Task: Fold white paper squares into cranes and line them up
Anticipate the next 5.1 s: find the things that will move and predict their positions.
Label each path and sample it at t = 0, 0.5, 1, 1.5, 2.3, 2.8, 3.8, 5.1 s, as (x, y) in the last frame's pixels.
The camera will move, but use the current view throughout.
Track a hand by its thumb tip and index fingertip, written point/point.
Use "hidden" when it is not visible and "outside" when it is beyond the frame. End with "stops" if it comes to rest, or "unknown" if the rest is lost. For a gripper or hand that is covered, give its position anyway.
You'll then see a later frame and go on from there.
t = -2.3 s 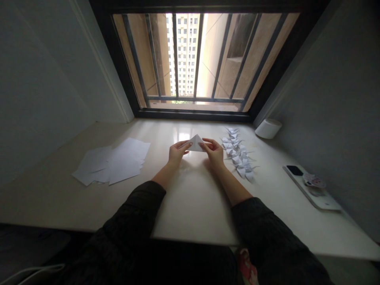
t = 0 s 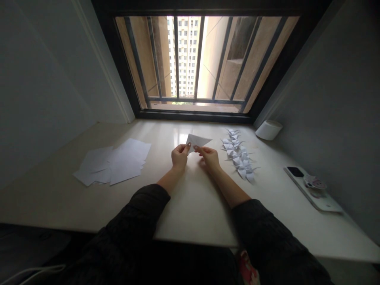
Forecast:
left hand: (191, 143)/(191, 148) (194, 145)/(192, 151) (191, 144)/(190, 149) (186, 142)/(185, 146) (189, 142)/(182, 134) (193, 146)/(194, 147) (185, 141)/(183, 146) (188, 140)/(187, 136)
right hand: (197, 147)/(197, 152) (205, 143)/(204, 145) (207, 142)/(207, 146) (206, 143)/(203, 148) (200, 146)/(199, 151) (197, 147)/(195, 151) (206, 142)/(206, 147) (198, 149)/(198, 148)

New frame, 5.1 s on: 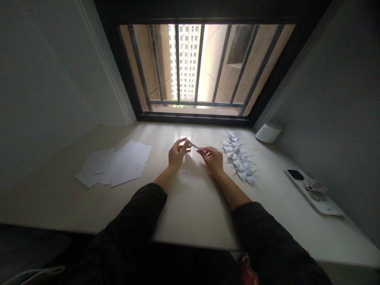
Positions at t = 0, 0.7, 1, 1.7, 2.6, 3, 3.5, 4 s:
left hand: (188, 143)/(187, 139) (191, 146)/(188, 139) (193, 147)/(189, 139) (185, 146)/(186, 147) (189, 143)/(185, 135) (189, 145)/(187, 143) (190, 144)/(186, 144) (190, 145)/(189, 145)
right hand: (199, 151)/(199, 150) (199, 150)/(200, 144) (204, 149)/(205, 143) (209, 147)/(208, 143) (203, 148)/(201, 147) (203, 146)/(202, 146) (204, 146)/(203, 149) (204, 147)/(209, 146)

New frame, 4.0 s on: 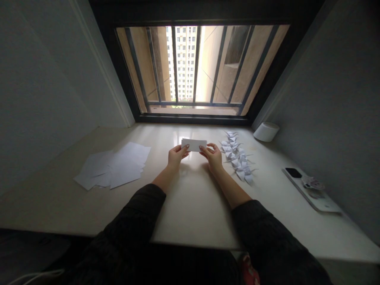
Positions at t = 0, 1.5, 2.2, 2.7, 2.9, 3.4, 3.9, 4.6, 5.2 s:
right hand: (202, 147)/(208, 146) (202, 147)/(208, 146) (203, 145)/(205, 143) (197, 150)/(198, 153) (199, 150)/(199, 152) (202, 148)/(203, 152) (198, 151)/(197, 155) (198, 150)/(198, 153) (195, 151)/(195, 155)

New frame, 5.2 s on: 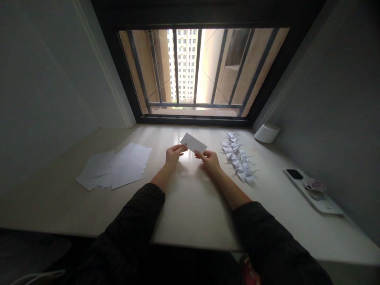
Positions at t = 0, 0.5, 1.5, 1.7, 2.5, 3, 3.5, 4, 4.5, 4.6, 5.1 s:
right hand: (196, 152)/(196, 156) (204, 147)/(202, 152) (197, 152)/(203, 144) (197, 152)/(201, 146) (202, 148)/(199, 151) (205, 147)/(203, 150) (206, 145)/(205, 149) (206, 146)/(208, 148) stops

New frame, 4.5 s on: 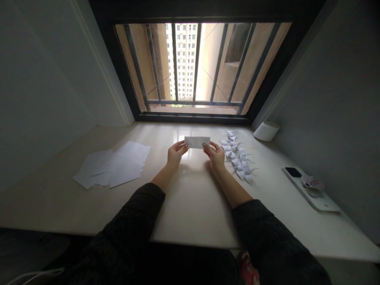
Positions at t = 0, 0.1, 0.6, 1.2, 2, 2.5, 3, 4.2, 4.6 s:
left hand: (188, 145)/(186, 142) (188, 145)/(186, 142) (188, 145)/(186, 142) (189, 146)/(187, 144) (194, 147)/(192, 148) (193, 147)/(192, 147) (191, 146)/(190, 146) (191, 146)/(189, 146) (194, 149)/(191, 149)
right hand: (205, 145)/(209, 143) (205, 145)/(208, 143) (206, 144)/(207, 144) (206, 144)/(208, 145) (206, 144)/(208, 144) (195, 150)/(195, 151) (201, 148)/(202, 148) (196, 150)/(197, 154) (199, 148)/(198, 151)

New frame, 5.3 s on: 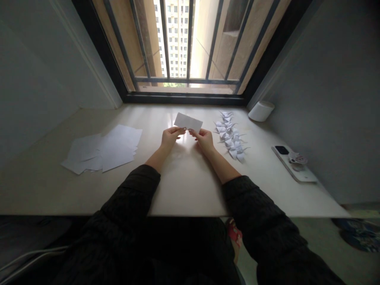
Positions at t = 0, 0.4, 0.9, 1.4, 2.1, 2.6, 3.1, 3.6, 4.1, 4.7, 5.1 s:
white origami paper square: (188, 123) (189, 122) (191, 123) (189, 123) (189, 130) (188, 129) (189, 130) (190, 134) (182, 129) (187, 132) (184, 129)
left hand: (185, 129)/(184, 130) (181, 126)/(180, 128) (184, 127)/(183, 132) (180, 125)/(181, 130) (180, 128)/(180, 132) (178, 127)/(179, 132) (178, 124)/(186, 124) (182, 128)/(184, 131) (177, 125)/(178, 129) (181, 128)/(181, 130) (181, 128)/(180, 128)
right hand: (191, 130)/(191, 133) (192, 129)/(192, 133) (196, 127)/(195, 131) (194, 128)/(193, 133) (190, 131)/(194, 127) (191, 131)/(193, 129) (193, 128)/(191, 127) (202, 124)/(204, 124) (192, 129)/(192, 124) (196, 127)/(194, 125) (191, 131)/(191, 124)

